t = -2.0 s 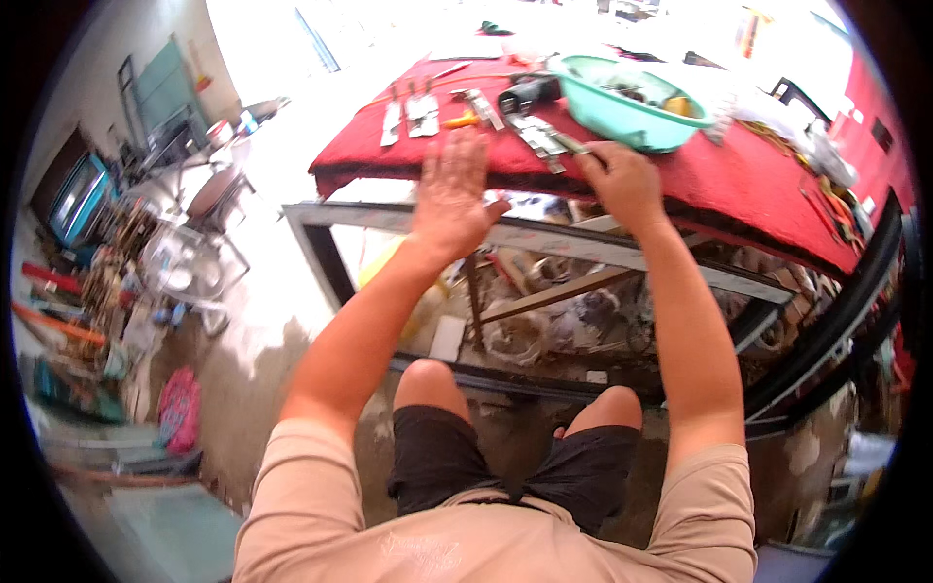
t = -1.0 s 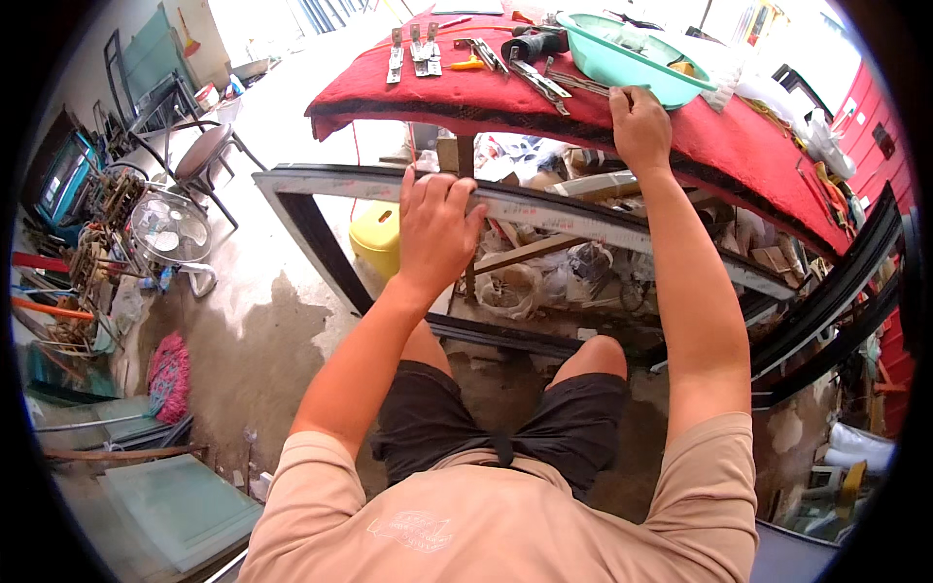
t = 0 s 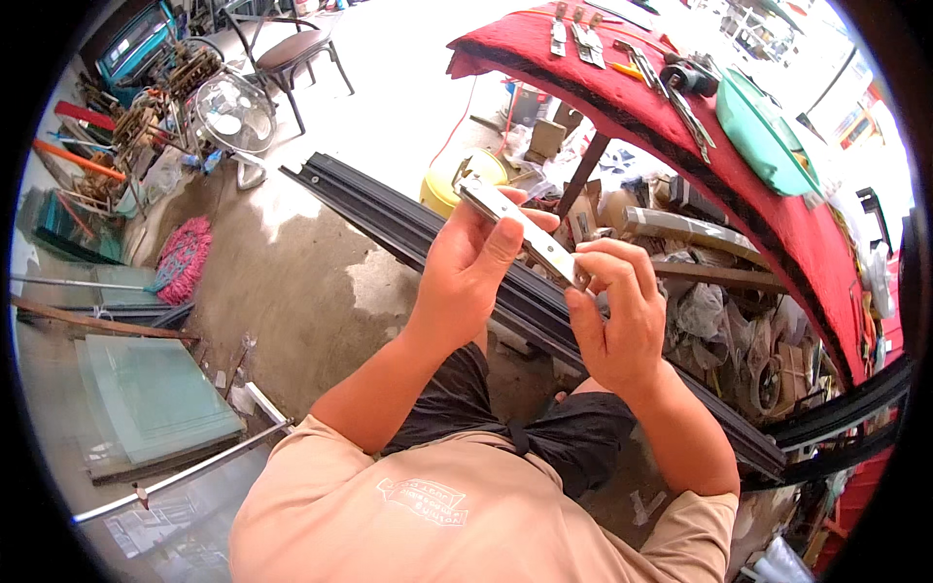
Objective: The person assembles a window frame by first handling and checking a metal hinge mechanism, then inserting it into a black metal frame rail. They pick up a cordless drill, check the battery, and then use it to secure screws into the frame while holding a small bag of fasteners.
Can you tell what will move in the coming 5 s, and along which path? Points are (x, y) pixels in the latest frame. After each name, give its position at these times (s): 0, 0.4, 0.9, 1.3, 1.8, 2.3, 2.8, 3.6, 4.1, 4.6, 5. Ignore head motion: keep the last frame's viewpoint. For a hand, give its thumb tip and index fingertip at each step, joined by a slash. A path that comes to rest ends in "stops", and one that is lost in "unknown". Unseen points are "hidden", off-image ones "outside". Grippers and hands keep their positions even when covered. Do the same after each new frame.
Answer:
folding metal hinge mechanism: (520, 230) (527, 210) (534, 200) (548, 187) (566, 185) (568, 175) (585, 169) (575, 169) (586, 177) (618, 161) (617, 172)
left hand: (508, 218)/(519, 193) (524, 195)/(537, 180) (538, 190)/(542, 177) (575, 218)/(560, 183) (591, 223)/(569, 188) (595, 212)/(572, 183) (588, 206)/(577, 171) (590, 204)/(580, 174) (598, 205)/(596, 194) (609, 226)/(607, 216) (575, 228)/(583, 194)
right hand: (570, 287)/(581, 259) (554, 273)/(566, 235) (564, 261)/(574, 236) (575, 240)/(580, 225) (576, 245)/(589, 237) (578, 237)/(595, 232) (585, 229)/(605, 234) (573, 238)/(595, 242) (582, 235)/(579, 236) (601, 217)/(593, 216) (588, 223)/(584, 212)

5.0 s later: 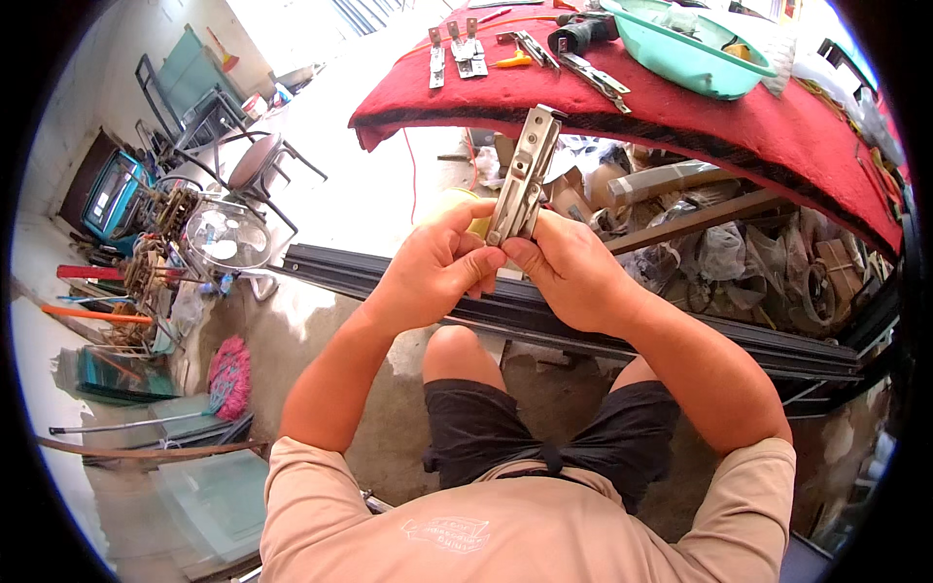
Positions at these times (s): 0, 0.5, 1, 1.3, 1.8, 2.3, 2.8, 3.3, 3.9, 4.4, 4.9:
folding metal hinge mechanism: (525, 178) (486, 176) (483, 178) (481, 182) (477, 179) (478, 179) (483, 187) (495, 219) (536, 286) stops
left hand: (503, 253)/(507, 213) (450, 238)/(459, 212) (451, 255)/(461, 230) (450, 257)/(458, 229) (451, 252)/(454, 228) (453, 255)/(452, 234) (456, 264)/(457, 237) (454, 264)/(465, 237) (451, 276)/(458, 229) (457, 276)/(449, 217) (445, 277)/(463, 243)
right hand: (511, 244)/(508, 232) (513, 242)/(522, 243) (521, 236)/(530, 239) (520, 243)/(533, 245) (527, 248)/(519, 235) (525, 235)/(518, 229) (528, 225)/(523, 226) (528, 234)/(523, 225) (551, 229)/(514, 197) stops

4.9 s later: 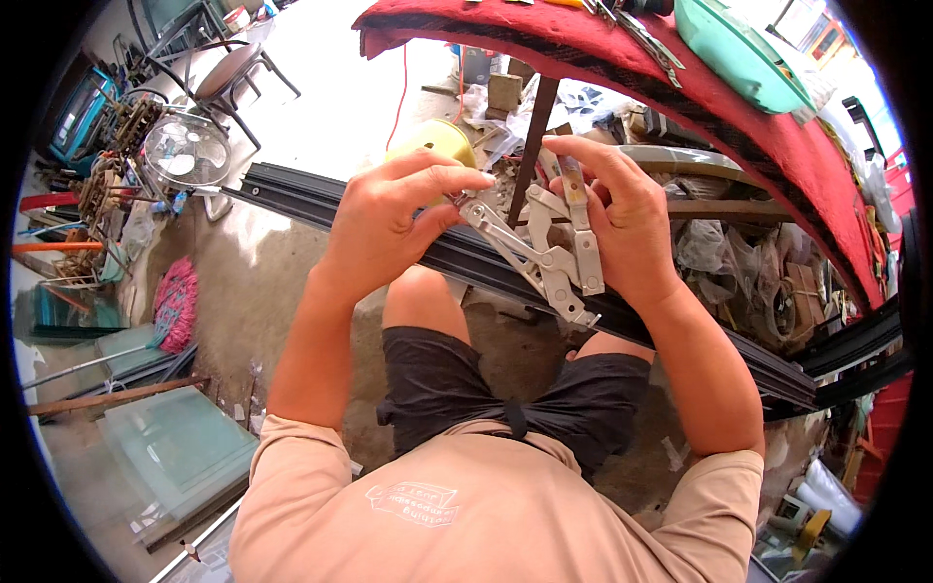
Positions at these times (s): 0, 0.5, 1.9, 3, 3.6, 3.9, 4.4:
black metal window frame: (501, 273) (501, 273) (501, 273) (501, 273) (501, 273) (501, 273) (593, 322)
folding metal hinge mechanism: (551, 245) (547, 245) (537, 248) (526, 113) (521, 126) (542, 159) (595, 114)
left hand: (446, 212)/(481, 176) (468, 233)/(496, 196) (462, 221)/(488, 193) (497, 163)/(477, 147) (457, 133)/(451, 111) (484, 127)/(535, 84) (598, 312)/(602, 272)
right hand: (572, 183)/(553, 141) (567, 188)/(549, 145) (559, 190)/(548, 149) (556, 173)/(543, 212) (537, 199)/(525, 226) (572, 165)/(551, 162) (634, 134)/(611, 134)

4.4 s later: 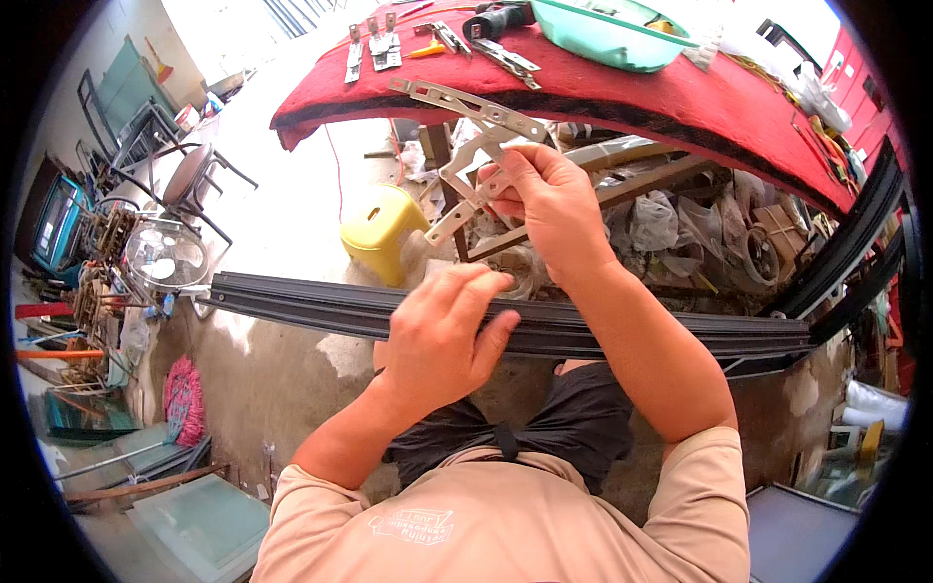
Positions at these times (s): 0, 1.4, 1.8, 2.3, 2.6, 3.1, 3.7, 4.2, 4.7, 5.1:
black metal window frame: (518, 326) (670, 338) (665, 339) (668, 342) (668, 341) (671, 341) (687, 342) stops
folding metal hinge mechanism: (469, 146) (825, 324) (824, 325) (826, 328) (836, 325) (850, 308) (856, 316) (849, 316) stops
left hand: (511, 316)/(501, 279) (493, 357)/(503, 292) (478, 367)/(480, 290) (475, 357)/(492, 295) (476, 354)/(494, 293) (478, 374)/(481, 289) (507, 364)/(507, 293) (501, 364)/(502, 291) (483, 368)/(483, 285) (497, 355)/(496, 291)
right hand: (507, 149)/(492, 157) (833, 341)/(825, 335) (830, 343)/(823, 338) (831, 346)/(825, 341) (843, 342)/(837, 336) (858, 326)/(852, 319) (862, 338)/(859, 335) (855, 336)/(853, 333) stops

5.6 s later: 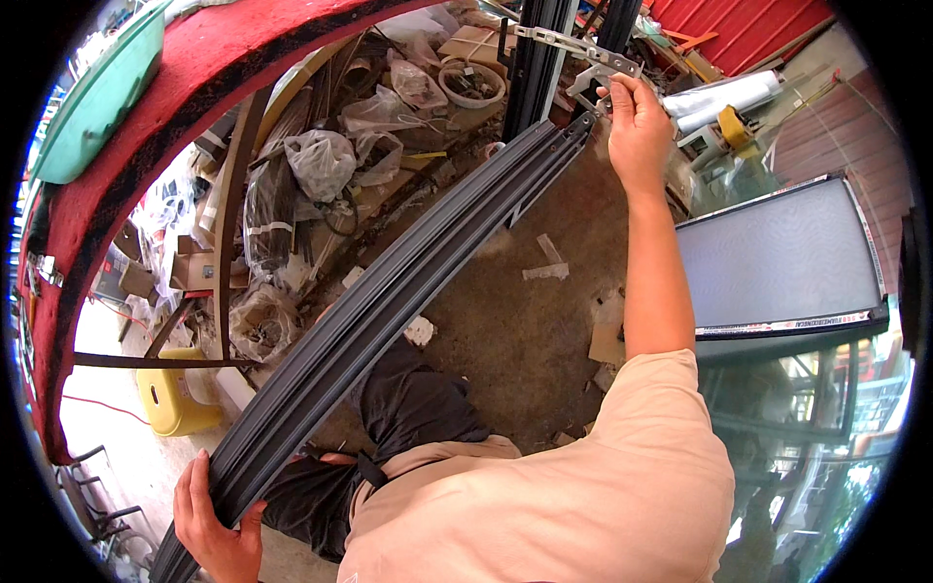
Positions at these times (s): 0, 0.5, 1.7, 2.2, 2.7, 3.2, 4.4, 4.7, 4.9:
folding metal hinge mechanism: (588, 73) (595, 73) (576, 79) (568, 87) (567, 88) (570, 87) (582, 74) (589, 67) (594, 59)
right hand: (614, 83)/(609, 81) (619, 83)/(615, 82) (602, 95)/(599, 93) (589, 106)/(587, 104) (589, 106)/(588, 104) (593, 106)/(586, 105) (602, 93)/(587, 96) (610, 90)/(594, 92) (620, 83)/(603, 82)

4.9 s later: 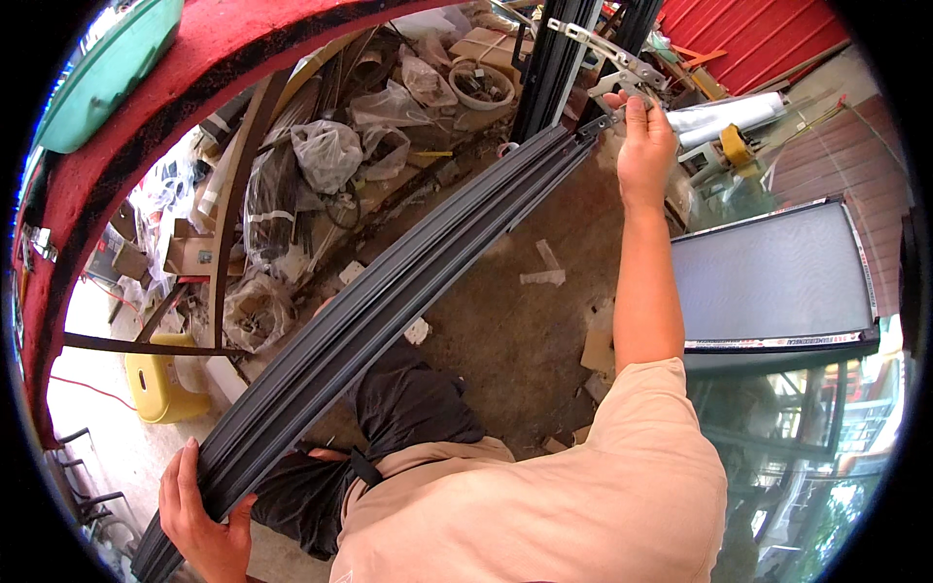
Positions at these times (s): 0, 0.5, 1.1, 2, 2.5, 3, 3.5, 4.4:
black metal window frame: (399, 284) (398, 288) (341, 314) (181, 526) stops
folding metal hinge mechanism: (612, 71) (631, 63) (499, 10) (84, 416) hidden hidden hidden hidden
left hand: (242, 487)/(192, 442) (246, 491)/(196, 445) (265, 496)/(186, 439) (170, 479)/(153, 484) (133, 531)/(122, 526) unknown
right hand: (635, 97)/(619, 94) (662, 83)/(636, 74) (545, 36)/(506, 30) (113, 419)/(106, 400) (165, 514)/(146, 487) (211, 521)/(178, 500) stops

